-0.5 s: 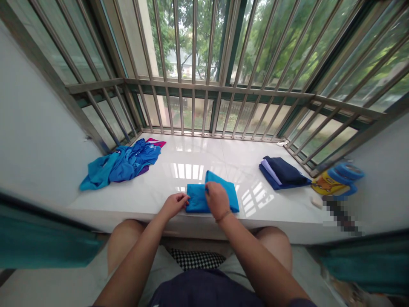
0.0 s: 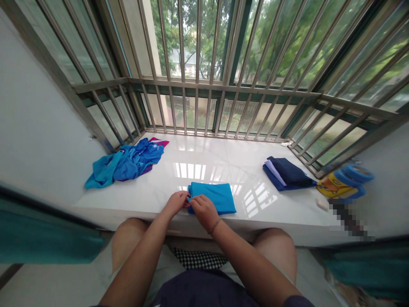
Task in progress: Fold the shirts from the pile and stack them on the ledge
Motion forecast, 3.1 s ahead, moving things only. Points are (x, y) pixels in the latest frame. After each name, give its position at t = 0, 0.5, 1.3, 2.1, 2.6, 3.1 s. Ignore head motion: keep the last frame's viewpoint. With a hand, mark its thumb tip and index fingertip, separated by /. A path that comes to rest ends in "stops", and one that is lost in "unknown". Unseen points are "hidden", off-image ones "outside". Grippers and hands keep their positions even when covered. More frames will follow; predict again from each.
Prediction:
bright blue folded shirt: (214, 196) (213, 199) (272, 168) (288, 169) stops
left hand: (190, 192)/(191, 198) (184, 192)/(182, 193) (189, 200)/(187, 205) (189, 200)/(187, 206) (187, 197)/(186, 204) (135, 167)/(131, 168)
right hand: (190, 205)/(190, 207) (189, 216)/(185, 204) (291, 148)/(289, 154) (311, 160)/(317, 162) (263, 207)/(264, 199) (250, 240)/(253, 222)

